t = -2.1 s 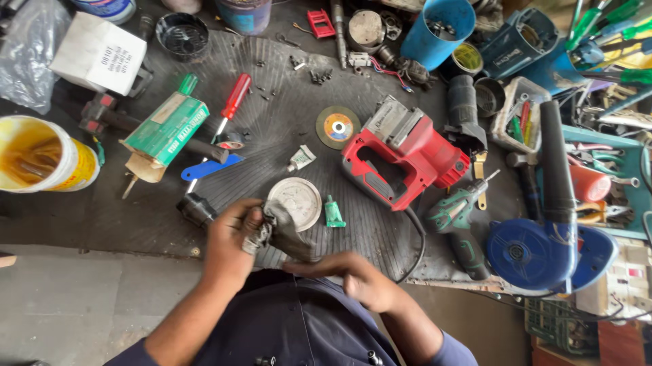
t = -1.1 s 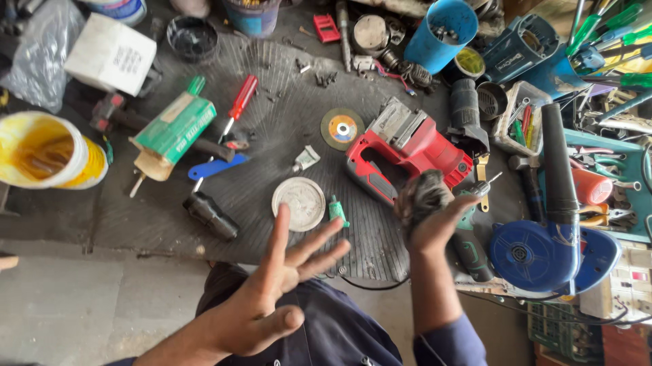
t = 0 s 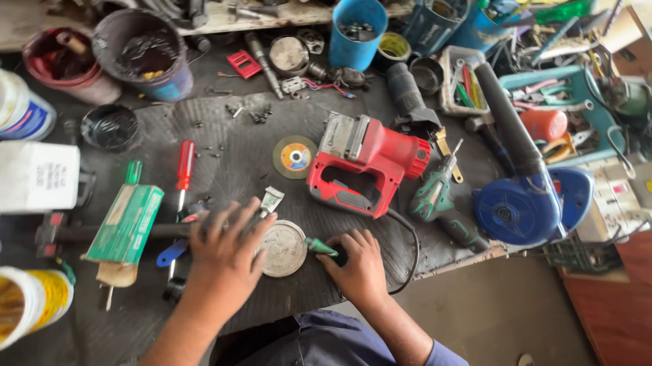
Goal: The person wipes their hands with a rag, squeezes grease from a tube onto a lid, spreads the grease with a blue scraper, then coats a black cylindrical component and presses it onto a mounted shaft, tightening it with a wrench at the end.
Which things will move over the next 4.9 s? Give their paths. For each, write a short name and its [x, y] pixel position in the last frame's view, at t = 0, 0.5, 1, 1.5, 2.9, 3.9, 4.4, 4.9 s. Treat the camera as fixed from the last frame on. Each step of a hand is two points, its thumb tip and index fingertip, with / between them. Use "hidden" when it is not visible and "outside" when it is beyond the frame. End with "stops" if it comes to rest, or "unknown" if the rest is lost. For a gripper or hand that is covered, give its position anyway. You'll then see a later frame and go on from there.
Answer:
small green tube: [321, 247] [336, 263] [329, 266] [320, 268] [283, 256] [261, 267] [257, 271] [256, 272]
tiny green tube cap: [308, 241] [317, 262] [308, 266] [300, 269] [216, 270] [201, 281] [205, 285] [207, 287]
left hand: [261, 255]/[267, 216] [314, 270]/[312, 256] [318, 260]/[308, 259] [296, 280]/[293, 262] [219, 277]/[207, 265] [202, 290]/[193, 278] [206, 298]/[198, 283] [208, 298]/[199, 284]
right hand: [320, 257]/[331, 244] [344, 267]/[336, 266] [341, 266]/[324, 263] [328, 273]/[319, 263] [284, 264]/[286, 250] [266, 271]/[262, 262] [262, 274]/[257, 266] [263, 276]/[256, 267]

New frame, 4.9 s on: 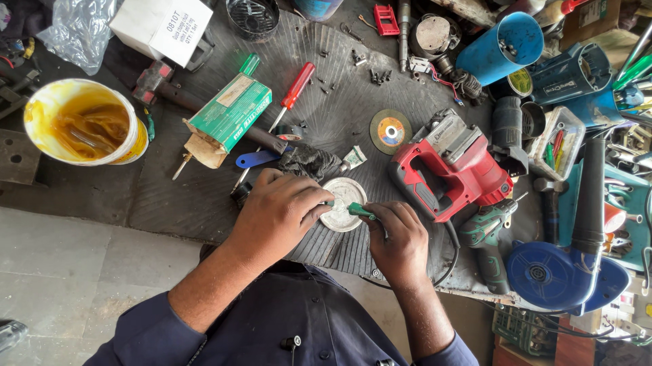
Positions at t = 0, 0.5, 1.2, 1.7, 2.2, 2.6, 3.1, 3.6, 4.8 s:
small green tube: [361, 210] [362, 209] [363, 210] [361, 213] [361, 213] [360, 213] [362, 214] [366, 222] [356, 197]
tiny green tube cap: [330, 202] [329, 202] [322, 196] [328, 204] [332, 202] [337, 205] [343, 211] [348, 220] hidden
left hand: [325, 212]/[328, 197] [328, 211]/[332, 196] [328, 203]/[328, 191] [333, 211]/[338, 198] [331, 210]/[342, 196] [338, 208]/[344, 198] [351, 214]/[353, 206] [373, 234]/[376, 224] [355, 192]/[347, 197]
right hand: [367, 217]/[369, 207] [370, 215]/[373, 206] [372, 217]/[378, 206] [371, 219]/[376, 207] [371, 219]/[377, 207] [371, 218]/[375, 207] [372, 220]/[376, 210] [386, 232]/[378, 229] [372, 203]/[378, 188]

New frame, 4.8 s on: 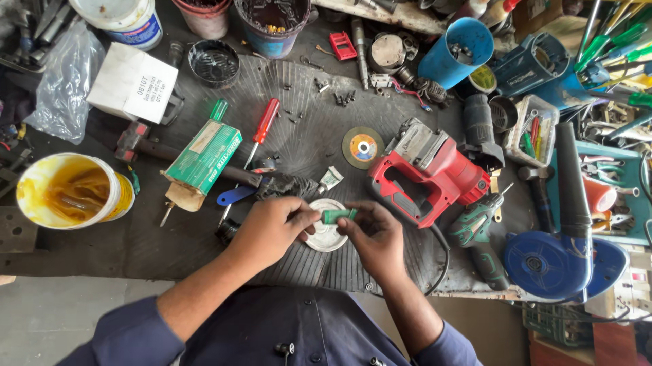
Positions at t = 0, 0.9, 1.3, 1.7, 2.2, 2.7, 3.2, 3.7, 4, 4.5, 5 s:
dirty grey rag: [286, 186] [306, 189] [311, 202] [359, 250] [312, 307] [171, 211] [148, 219] stops
small green tube: [337, 216] [312, 174] [302, 182] stops
round white lid: [325, 227] [325, 227] [325, 227] [325, 227] [325, 227] [325, 227] [326, 227] [346, 237] stops
blue scraper: [235, 194] [235, 194] [235, 194] [235, 194] [235, 194] [235, 194] [264, 188] [325, 258] [322, 249] stops
left hand: [319, 216]/[314, 221] [301, 189]/[304, 163] [308, 230]/[310, 208] [392, 347]/[395, 306] [290, 334]/[299, 296] [140, 264]/[148, 247] [252, 205]/[251, 201] [344, 266]/[342, 252] [338, 258]/[338, 245] [335, 254]/[333, 240] [337, 252]/[338, 237]
right hand: [343, 221]/[348, 206] [340, 189]/[336, 176] [355, 282]/[361, 239] [372, 269]/[370, 262] [303, 354]/[314, 302] [322, 311]/[333, 292] [317, 271]/[348, 211] [353, 273]/[380, 217] [352, 274]/[379, 214] [349, 268]/[372, 207] [352, 266]/[374, 206]

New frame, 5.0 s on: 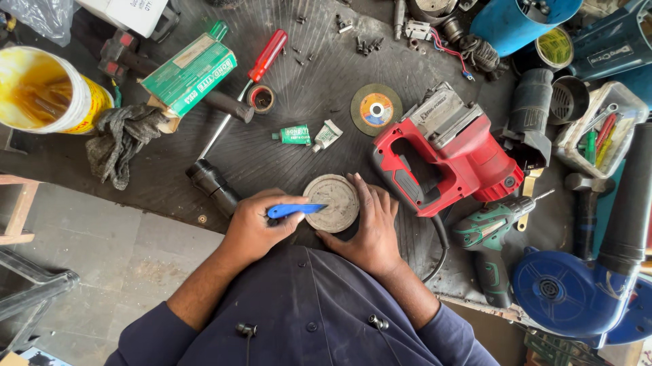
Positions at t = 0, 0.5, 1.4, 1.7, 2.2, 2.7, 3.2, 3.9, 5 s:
left hand: [302, 216]/[305, 199] [306, 210]/[310, 196] [310, 214]/[319, 205] [307, 213]/[317, 201] stops

